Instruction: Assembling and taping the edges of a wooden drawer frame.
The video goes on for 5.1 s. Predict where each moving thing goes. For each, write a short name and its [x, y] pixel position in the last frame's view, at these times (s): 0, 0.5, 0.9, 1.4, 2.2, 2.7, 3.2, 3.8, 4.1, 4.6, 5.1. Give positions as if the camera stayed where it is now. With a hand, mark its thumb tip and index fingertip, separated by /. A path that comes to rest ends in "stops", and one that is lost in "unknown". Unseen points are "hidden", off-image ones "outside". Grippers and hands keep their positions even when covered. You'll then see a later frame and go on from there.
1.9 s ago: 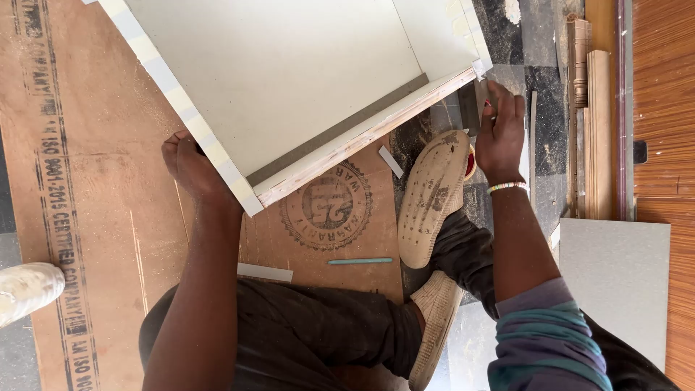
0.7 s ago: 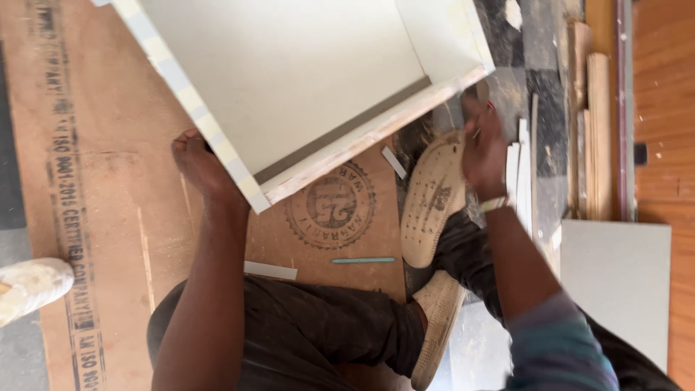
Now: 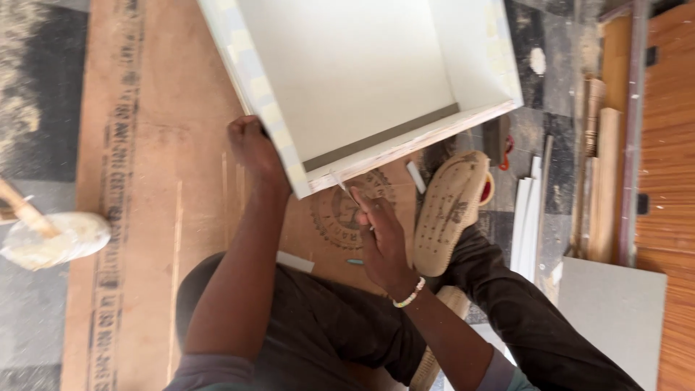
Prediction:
white wooden drawer: [364, 67] [364, 68] [364, 70] [357, 51] [287, 175] [287, 175] [372, 166] [377, 169] [399, 149] [376, 74] [348, 83]
short white glue-spreading strip: [344, 186] [346, 178] [350, 178] [346, 206] [51, 358] outside outside [16, 256] stops
left hand: [257, 127]/[258, 119] [257, 119]/[263, 116] [260, 115]/[264, 112] [249, 116]/[253, 111] [89, 358]/[102, 348] outside [94, 308]/[55, 287] [307, 197]/[258, 163] [249, 179]/[198, 154] [203, 183]/[220, 166] [143, 188]/[190, 186]
right hand: [365, 215]/[361, 188] [364, 205]/[357, 169] [369, 211]/[363, 172] [371, 229]/[361, 201] [206, 359]/[193, 311] [361, 262]/[359, 249] [550, 242]/[570, 246] [517, 237]/[524, 223] [475, 231]/[471, 218] [543, 122]/[515, 113] [506, 160]/[492, 159]

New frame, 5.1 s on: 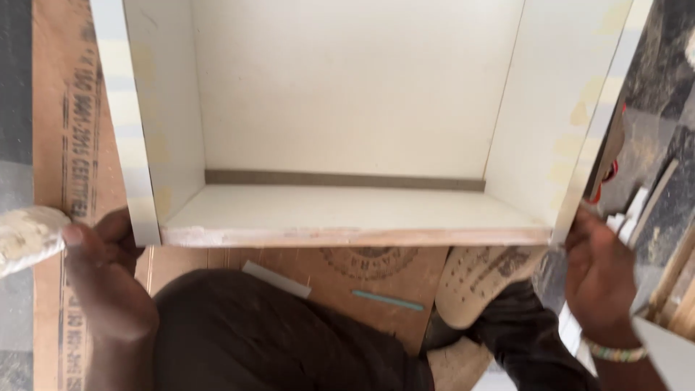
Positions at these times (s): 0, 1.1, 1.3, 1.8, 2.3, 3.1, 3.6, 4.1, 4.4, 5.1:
white wooden drawer: [358, 103] [387, 118] stops
long edge-banding strip: [345, 180] [309, 94] [323, 109] [354, 202] [300, 289] [302, 274] [338, 239] [361, 212] [394, 231] [385, 194]
left hand: [60, 236]/[153, 209] [416, 308]/[417, 298] [417, 309]/[415, 297] [405, 311]/[409, 297] [185, 276]/[128, 233] [212, 232]/[196, 204] [215, 217]/[202, 195] [217, 213]/[205, 196] [255, 233]/[228, 186] [517, 196]/[528, 175]
right hand: [593, 229]/[572, 217] [347, 119]/[358, 103] [358, 119]/[365, 114] [401, 160]/[404, 158] [357, 247]/[336, 223] [352, 234]/[326, 209] [339, 229]/[334, 200] [346, 226]/[344, 201] [454, 211]/[463, 195] [568, 216]/[573, 209]

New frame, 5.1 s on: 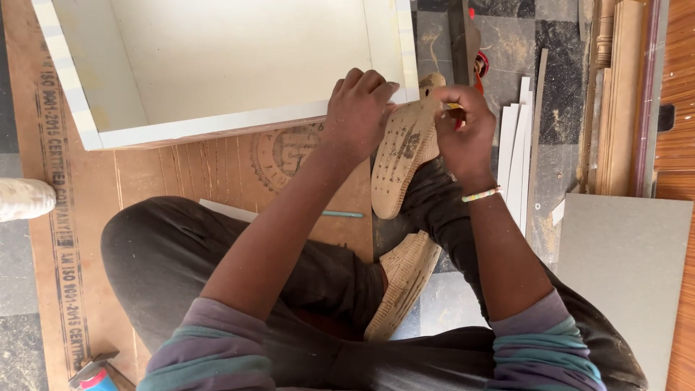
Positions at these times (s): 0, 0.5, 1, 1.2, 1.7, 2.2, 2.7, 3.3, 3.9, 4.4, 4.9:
masking tape roll: [456, 116] [456, 116] [456, 116] [456, 116] [456, 116] [456, 116] [449, 118] [431, 196] [395, 218] [383, 149] [368, 146]
left hand: [391, 107]/[392, 87] [388, 107]/[390, 89] [389, 112]/[389, 89] [383, 110]/[389, 87] [402, 95]/[357, 22] [392, 193]/[405, 128] [360, 239]/[362, 221] [365, 168]/[379, 161] [389, 170]/[382, 164] [400, 55]/[383, 61] [389, 92]/[368, 90]
right hand: [440, 112]/[433, 101] [411, 89]/[431, 70] [407, 89]/[435, 65] [407, 88]/[437, 66] [390, 131]/[423, 94] [422, 173]/[399, 112] [442, 157]/[443, 138] [452, 231]/[441, 208] [402, 247]/[410, 198] [401, 117]/[393, 118] [383, 109]/[381, 119]

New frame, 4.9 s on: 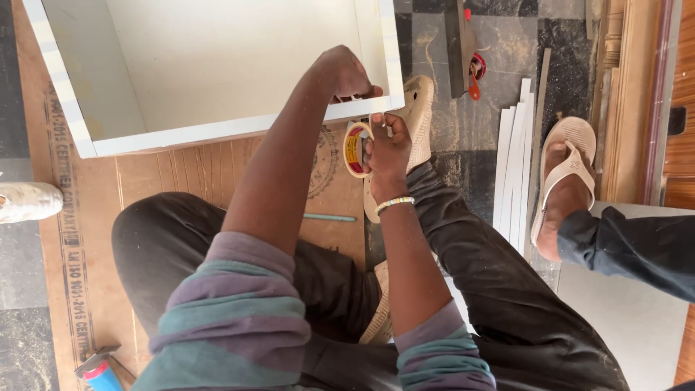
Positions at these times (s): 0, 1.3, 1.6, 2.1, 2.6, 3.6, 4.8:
masking tape roll: [361, 150] [359, 162] [360, 164] [401, 178] [414, 202] [433, 171] [389, 175]
left hand: [381, 94]/[361, 93] [370, 115]/[368, 112] [372, 116]/[371, 108] [377, 93]/[380, 85] [348, 111]/[338, 94] [394, 207]/[384, 185] [387, 270]/[384, 240]
right hand: [373, 112]/[372, 123] [372, 115]/[370, 120] [366, 122]/[373, 122] [393, 181]/[400, 181] [401, 202]/[410, 190] [403, 207]/[424, 182] [373, 195]/[445, 146]

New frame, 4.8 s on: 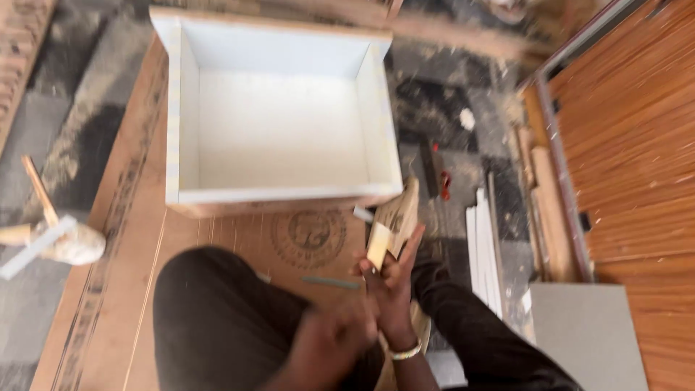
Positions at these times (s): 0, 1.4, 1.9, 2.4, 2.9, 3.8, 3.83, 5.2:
masking tape roll: [380, 244] [331, 217] [328, 230] [335, 236] [352, 244] [374, 253] [373, 252] [314, 210]
left hand: [373, 336]/[370, 310] [347, 191]/[319, 187] [351, 197]/[338, 191] [343, 205]/[339, 191] [344, 201]/[339, 187] [294, 192]/[294, 182] [295, 192]/[294, 180] [331, 185]/[304, 175]
right hand: [368, 260]/[416, 230] [345, 197]/[349, 201] [342, 201]/[342, 202] [343, 211]/[346, 212] [348, 245]/[354, 251] [360, 261]/[375, 239] [358, 260]/[376, 237] [324, 187]/[328, 194]

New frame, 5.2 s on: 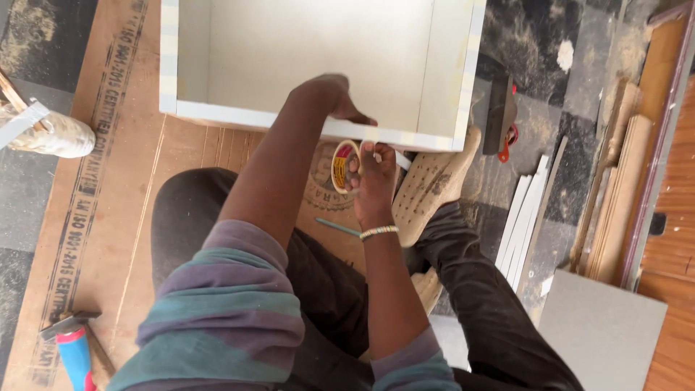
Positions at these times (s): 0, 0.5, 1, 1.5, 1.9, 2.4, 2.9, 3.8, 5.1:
masking tape roll: [346, 166] [344, 176] [357, 201] [421, 248] [391, 242] [387, 237] [380, 232] [317, 200] [215, 37]
left hand: [374, 133]/[339, 106] [375, 145]/[366, 127] [358, 139]/[372, 115] [363, 131]/[372, 117] [288, 138]/[279, 114] [229, 131]/[219, 108] [230, 137]/[223, 102] [209, 216]/[192, 220] [181, 109]/[143, 78]
right hand: [366, 141]/[368, 147] [365, 141]/[365, 142] [350, 190]/[356, 187] [412, 239]/[415, 241] [379, 238]/[384, 229] [376, 236]/[384, 221] [365, 242]/[391, 210] [286, 222]/[293, 186] [177, 92]/[169, 77]

